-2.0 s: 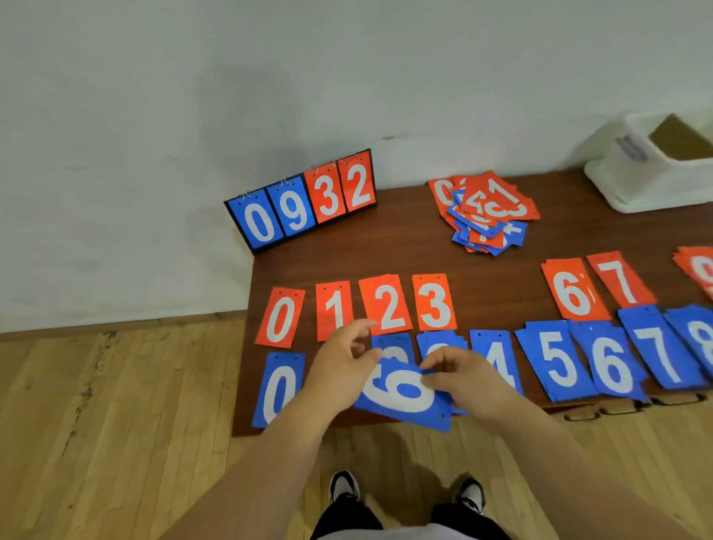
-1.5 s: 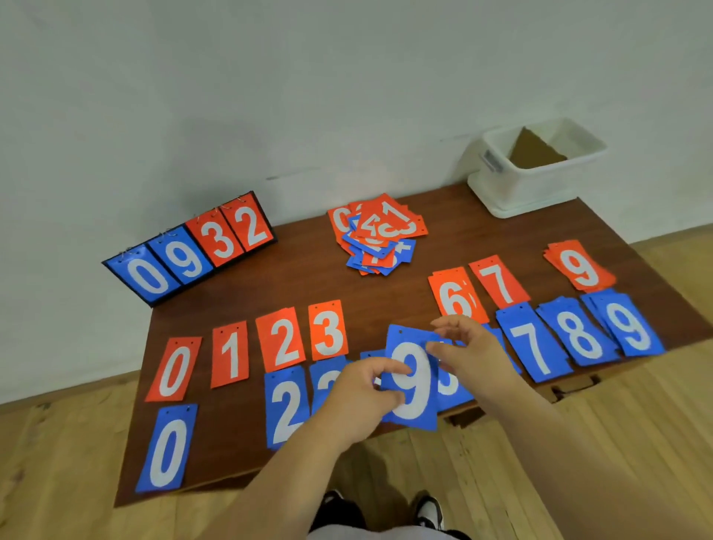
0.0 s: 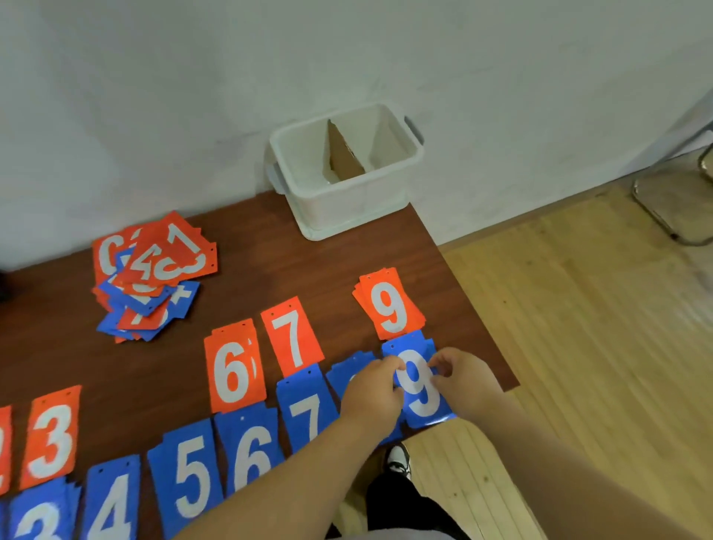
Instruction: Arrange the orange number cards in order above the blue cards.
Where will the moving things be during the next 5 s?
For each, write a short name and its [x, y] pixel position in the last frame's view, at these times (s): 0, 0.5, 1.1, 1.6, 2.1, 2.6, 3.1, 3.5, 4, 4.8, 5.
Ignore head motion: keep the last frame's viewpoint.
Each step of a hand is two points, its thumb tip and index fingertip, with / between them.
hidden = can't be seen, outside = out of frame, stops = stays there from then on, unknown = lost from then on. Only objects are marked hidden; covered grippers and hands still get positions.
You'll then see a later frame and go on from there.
orange 8 card: [187, 263] [187, 263] [187, 263] [214, 257] [222, 260] [234, 266] [230, 259] [209, 305] [301, 412] [91, 513] [59, 500]
blue 0 card: hidden hidden [123, 329] [123, 329] [100, 330] [86, 329] [10, 336] [129, 357] [248, 403] [101, 470] [112, 437]
left hand: [395, 383]/[405, 365] [357, 364]/[346, 343] [98, 345]/[63, 339] [104, 346]/[80, 326] [94, 334]/[62, 328] [47, 341]/[37, 339] outside [32, 350]/[40, 325] [170, 378]/[177, 368] outside outside
right hand: [436, 379]/[432, 374] [403, 356]/[405, 337] [203, 300]/[219, 269] [199, 286]/[223, 261] [212, 273]/[231, 251] [218, 278]/[239, 256] [221, 255]/[224, 245] [204, 307]/[198, 294] [272, 401]/[257, 385] [88, 452]/[81, 453] [93, 432]/[82, 435]

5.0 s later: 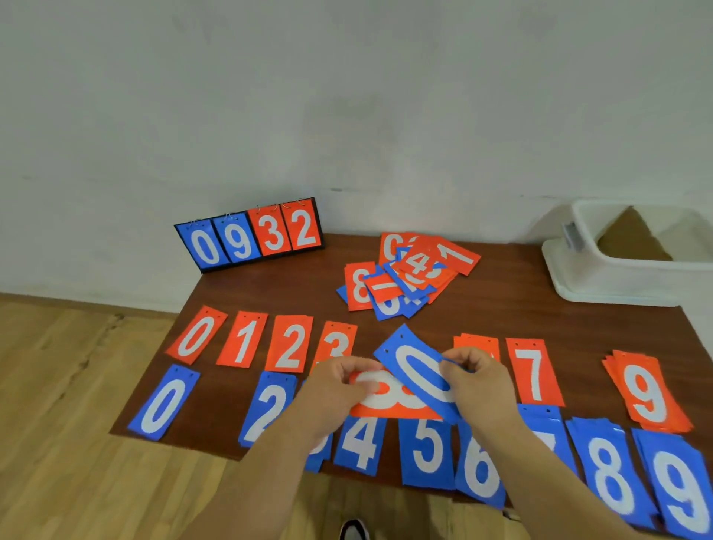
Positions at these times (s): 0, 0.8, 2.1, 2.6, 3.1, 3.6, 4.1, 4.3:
orange 8 card: [390, 395] [534, 363] [577, 373] stops
blue 0 card: [423, 373] [601, 394] [425, 374] [340, 381] [275, 389] [170, 404] [172, 389] [172, 389]
left hand: [377, 376]/[380, 364] [507, 376]/[520, 361] [409, 382]/[412, 359] [314, 394]/[319, 369] [248, 392]/[251, 369] [141, 407]/[151, 389] [201, 345]/[198, 327] [268, 318]/[262, 299]
right hand: [446, 361]/[442, 359] [646, 412]/[634, 401] [454, 376]/[448, 372] [364, 376]/[356, 371] [295, 390]/[287, 381] [182, 400]/[178, 393] [285, 348]/[305, 334] [348, 329]/[371, 318]

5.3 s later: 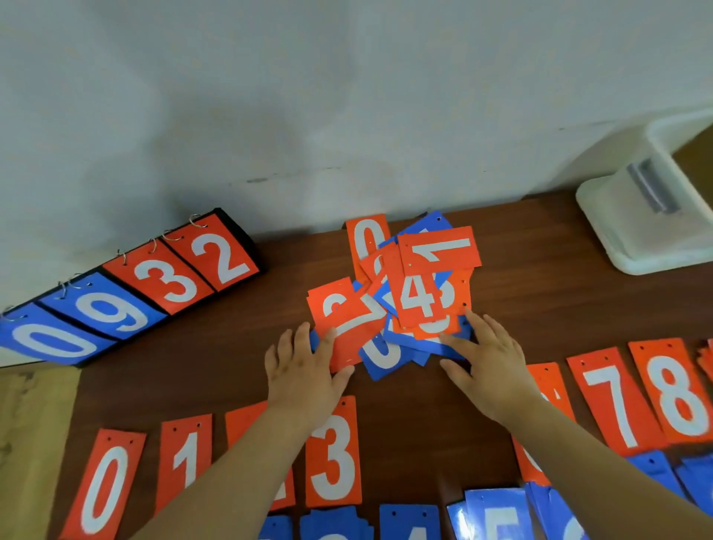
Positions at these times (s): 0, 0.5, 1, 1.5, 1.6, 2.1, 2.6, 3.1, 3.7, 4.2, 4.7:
orange 7 card: [352, 326] [357, 319] [333, 336] [233, 427] [183, 466] outside outside outside outside [628, 410] [613, 388]
blue 1 card: [429, 341] [436, 341] [486, 336] [398, 407] [358, 449] outside outside outside stops
left hand: [352, 363]/[329, 324] [365, 346]/[331, 300] [316, 356]/[312, 330] [199, 473]/[204, 432] [140, 528]/[145, 485] outside outside outside outside [643, 442]/[638, 405] [556, 404]/[528, 371]
right hand: [442, 360]/[442, 334] [436, 339]/[465, 316] [515, 348]/[538, 324] [436, 442]/[435, 405] [385, 485]/[374, 451] outside outside outside outside [696, 425]/[680, 396] [639, 383]/[633, 356]

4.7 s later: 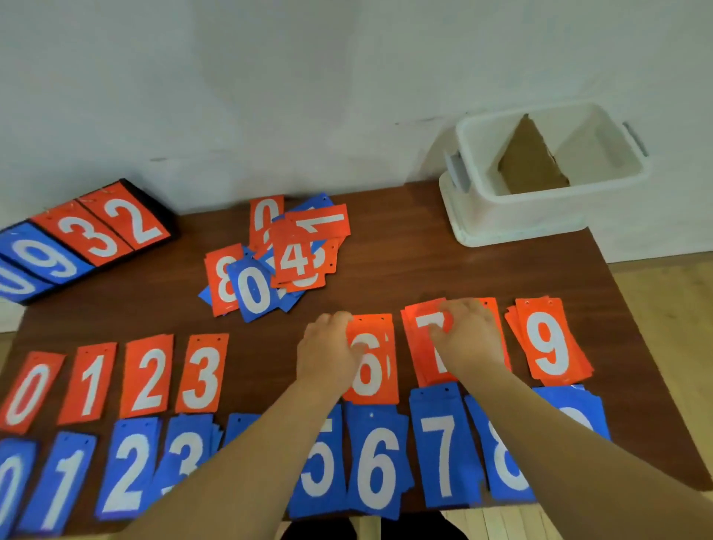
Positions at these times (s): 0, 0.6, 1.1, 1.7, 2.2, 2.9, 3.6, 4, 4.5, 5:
orange 8 card: [224, 279] [224, 279] [225, 272] [216, 270] [150, 273] [147, 372] [154, 327] [149, 334] [160, 358] [197, 347]
orange 7 card: hidden hidden hidden [229, 301] [179, 302] [180, 419] [166, 376] [157, 381] [161, 407] [182, 388]
orange 4 card: [292, 258] [292, 258] [292, 260] [302, 261] [298, 292] [308, 345] [286, 298] [250, 365] stops
orange card with 1 and 0 faces: [320, 223] [320, 223] [320, 223] [335, 230] [338, 247] [344, 288] [321, 247] stops
left hand: [363, 336]/[350, 312] [215, 315]/[201, 293] [228, 282]/[205, 261] [208, 270]/[198, 253] [132, 275]/[118, 263] [120, 377]/[101, 363] [129, 327]/[119, 311] [127, 331]/[120, 315] [147, 351]/[136, 331] [172, 373]/[179, 339]
right hand: [434, 324]/[441, 306] [308, 301]/[317, 285] [287, 264]/[310, 255] [302, 267]/[313, 256] [302, 299]/[304, 285] [328, 354]/[318, 343] [299, 310]/[294, 296] [256, 373]/[258, 359] [165, 359]/[191, 347] [204, 347]/[220, 329]

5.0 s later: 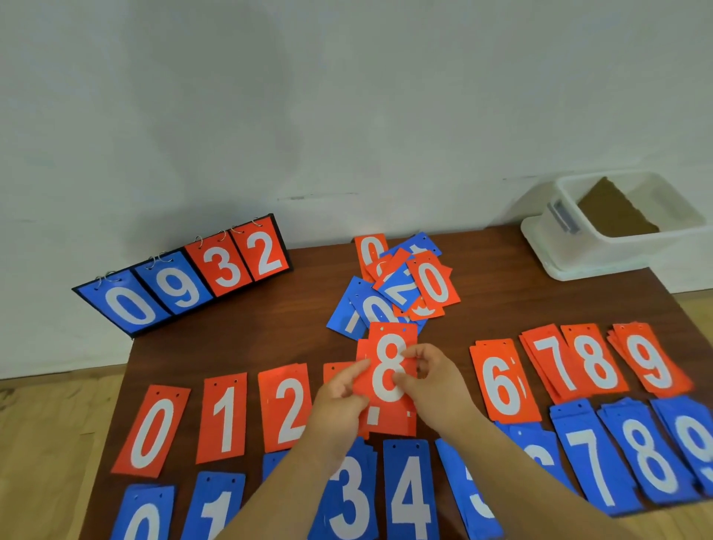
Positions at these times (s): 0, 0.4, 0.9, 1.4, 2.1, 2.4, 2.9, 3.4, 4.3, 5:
orange 8 card: [391, 366] [439, 343] [485, 364] [601, 398] [641, 378] [591, 360] [593, 353] stops
orange 7 card: [377, 407] [351, 375] [352, 383] [475, 386] [543, 361] [546, 361] [553, 356] stops
orange card with 1 and 0 faces: [433, 281] [433, 281] [433, 281] [433, 281] [433, 281] [433, 281] [433, 281] [433, 280] [466, 286] [609, 335]
blue 1 card: [349, 313] [349, 313] [349, 313] [349, 313] [349, 313] [349, 313] [349, 313] [349, 313] [316, 307] [499, 402]
left hand: [368, 393]/[371, 359] [338, 383]/[342, 348] [345, 393]/[346, 362] [474, 397]/[481, 368] [556, 362]/[546, 351] [561, 363]/[547, 350] [514, 356]/[488, 337] [350, 323]/[322, 304] [316, 318]/[307, 298] [485, 424]/[482, 386]
right hand: [394, 367]/[402, 350] [444, 348]/[455, 329] [494, 370]/[502, 353] [620, 406]/[624, 389] [663, 380]/[654, 360] [612, 362]/[600, 340] [574, 349]/[572, 333] [447, 302]/[456, 294] [477, 285]/[476, 280] [674, 372]/[680, 344]

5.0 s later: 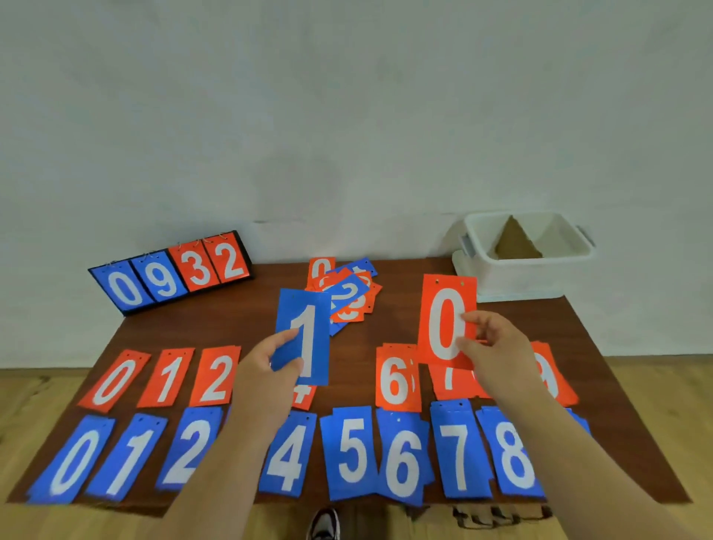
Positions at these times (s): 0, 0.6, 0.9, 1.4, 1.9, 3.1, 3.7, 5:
orange card with 1 and 0 faces: [447, 322] [367, 341] [281, 357] [228, 385] [192, 398] [117, 377] stops
blue 1 card: [303, 336] [195, 379] [83, 425] [119, 443] [131, 459] [131, 459] hidden hidden
blue 0 card: [309, 315] [309, 315] [309, 315] [309, 315] [309, 315] [309, 315] [312, 316] [269, 298]
blue 2 card: [345, 293] [345, 293] [345, 293] [345, 293] [345, 293] [345, 293] [345, 293] [354, 281]
left hand: [298, 356]/[297, 326] [195, 401]/[189, 371] [82, 451]/[81, 416] [106, 463]/[118, 438] [120, 402]/[122, 391] [224, 337]/[220, 318] [321, 318]/[294, 297] [265, 299]/[269, 287]
right hand: [459, 338]/[460, 315] [374, 362]/[370, 339] [268, 369]/[264, 349] [203, 388]/[203, 369] [164, 395]/[161, 378] [310, 335]/[325, 323] [361, 296]/[371, 281] [384, 279]/[383, 273]

